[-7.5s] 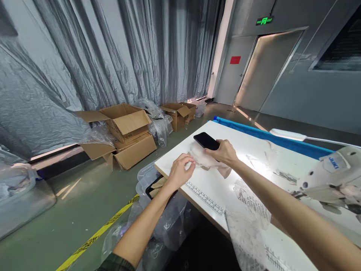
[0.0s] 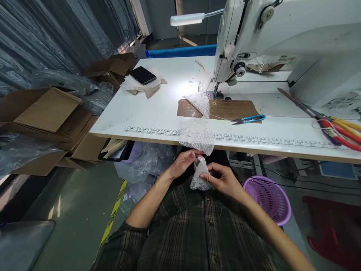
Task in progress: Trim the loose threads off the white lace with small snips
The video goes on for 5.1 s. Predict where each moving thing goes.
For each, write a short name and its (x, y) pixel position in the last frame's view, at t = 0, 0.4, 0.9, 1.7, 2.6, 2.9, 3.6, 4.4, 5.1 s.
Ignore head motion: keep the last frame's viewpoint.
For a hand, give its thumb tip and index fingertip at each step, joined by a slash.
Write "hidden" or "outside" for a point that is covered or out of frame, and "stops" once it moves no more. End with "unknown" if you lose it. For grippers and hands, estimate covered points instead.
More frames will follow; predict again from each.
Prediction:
blue thread snips: (249, 120) (249, 120) (246, 123) (203, 160) (211, 156) (209, 187) (197, 163) (206, 157) (204, 203)
white lace strip: (197, 134) (197, 135) (197, 135) (193, 131) (195, 131) (187, 150) (191, 135) (191, 131) (190, 141)
left hand: (197, 155)/(204, 157) (203, 163)/(207, 161) (202, 165)/(204, 166) (198, 163)/(198, 167) (192, 160)/(191, 154) (160, 161)/(191, 154) (191, 166)/(193, 166) (191, 163)/(192, 157) (189, 172)/(191, 164)
right hand: (201, 175)/(204, 177) (204, 176)/(207, 171) (244, 127)/(243, 125) (202, 159)/(203, 170) (199, 154)/(198, 159) (193, 188)/(195, 193) (197, 162)/(198, 174) (194, 157)/(192, 156) (194, 207)/(191, 209)

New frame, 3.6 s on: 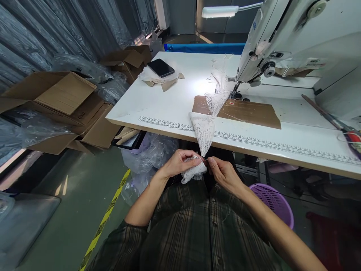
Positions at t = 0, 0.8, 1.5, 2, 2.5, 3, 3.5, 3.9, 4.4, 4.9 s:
blue thread snips: (207, 161) (218, 156) (211, 201) (199, 160) (198, 160) (213, 166) (222, 164) (215, 184) (203, 167) (202, 165)
white lace strip: (204, 132) (204, 128) (204, 137) (204, 132) (204, 132) (205, 129) (213, 132) (205, 135) (205, 134) (205, 131)
white lace pieces: hidden (193, 168) hidden hidden hidden (194, 175) (190, 162) (191, 165) (192, 170) (193, 175)
left hand: (203, 163)/(203, 163) (198, 161)/(200, 155) (200, 168)/(202, 161) (198, 164)/(196, 164) (197, 164)/(194, 165) (201, 160)/(196, 151) (214, 189)/(208, 186) (201, 174)/(208, 169) (202, 169)/(201, 170) (200, 167)/(198, 170)
right hand: (209, 160)/(207, 172) (207, 154)/(203, 153) (202, 203)/(198, 205) (200, 160)/(201, 171) (199, 161)/(201, 171) (204, 167)/(209, 169) (212, 162)/(213, 161) (203, 185)/(201, 187) (206, 166)/(207, 178) (203, 165)/(205, 176)

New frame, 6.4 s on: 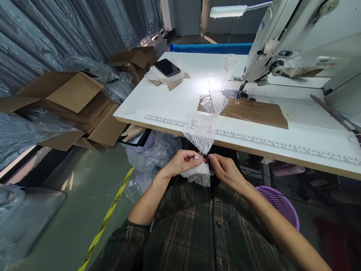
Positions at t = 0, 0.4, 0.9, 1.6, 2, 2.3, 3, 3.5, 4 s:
blue thread snips: (207, 158) (206, 161) (219, 167) (213, 202) (212, 158) (207, 155) (208, 154) (208, 154) (223, 157)
left hand: (205, 163)/(205, 163) (205, 162)/(203, 165) (203, 165)/(204, 158) (188, 159)/(205, 153) (207, 163)/(205, 158) (206, 157)/(204, 160) (204, 156)/(204, 159) (205, 159)/(204, 164) (203, 169)/(205, 161)
right hand: (208, 156)/(208, 169) (206, 159)/(209, 170) (207, 166)/(210, 164) (203, 205)/(200, 209) (216, 159)/(209, 168) (209, 154)/(209, 166) (211, 152)/(205, 162) (210, 154)/(205, 164) (210, 155)/(210, 153)

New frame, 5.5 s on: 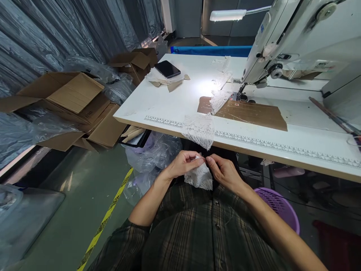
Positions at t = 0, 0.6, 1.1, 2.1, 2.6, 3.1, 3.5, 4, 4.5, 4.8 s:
blue thread snips: (206, 160) (211, 178) (211, 162) (210, 167) (209, 167) (210, 162) (207, 157) (213, 159) (212, 164) (210, 168)
white lace pieces: (199, 175) (198, 175) (200, 169) (198, 167) stops
left hand: (206, 162)/(204, 166) (199, 165)/(197, 166) (191, 174)/(197, 174) (190, 172)/(199, 172) (188, 172)/(197, 171) (187, 173)/(199, 170) (189, 174)/(200, 176) (187, 171)/(197, 170) (187, 170)/(188, 163) (186, 170)/(188, 172)
right hand: (207, 160)/(210, 170) (201, 182)/(203, 186) (204, 163)/(202, 162) (201, 168)/(200, 169) (200, 169)/(199, 169) (200, 165)/(202, 166) (200, 157)/(199, 157) (205, 158)/(201, 159) (205, 164)/(202, 165) (202, 168)/(199, 167)

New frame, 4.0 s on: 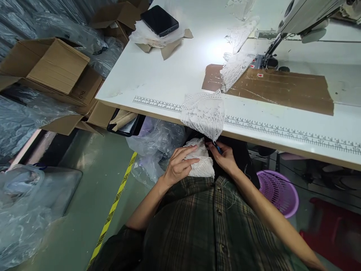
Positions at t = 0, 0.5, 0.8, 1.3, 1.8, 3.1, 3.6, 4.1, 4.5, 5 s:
blue thread snips: (218, 148) (217, 153) (214, 159) (209, 161) (211, 163) (213, 144) (214, 144) (222, 156) (232, 144) (222, 200)
white lace strip: (205, 112) (205, 112) (205, 112) (205, 112) (205, 112) (205, 112) (205, 112) (205, 112) (206, 115) (213, 133)
left hand: (188, 162)/(199, 162) (188, 159)/(189, 152) (187, 159)/(190, 163) (185, 162)/(192, 156) (185, 162)/(192, 163) (187, 162)/(197, 159) (190, 162)/(198, 160) (196, 153)/(200, 143) (195, 143)/(197, 137) (210, 164)/(211, 148)
right hand: (209, 146)/(204, 147) (209, 154)/(205, 155) (205, 159)/(201, 157) (199, 162)/(196, 161) (201, 163)/(198, 163) (201, 144)/(202, 146) (202, 144)/(203, 144) (213, 153)/(209, 151) (215, 139)/(214, 153) (208, 201)/(208, 204)

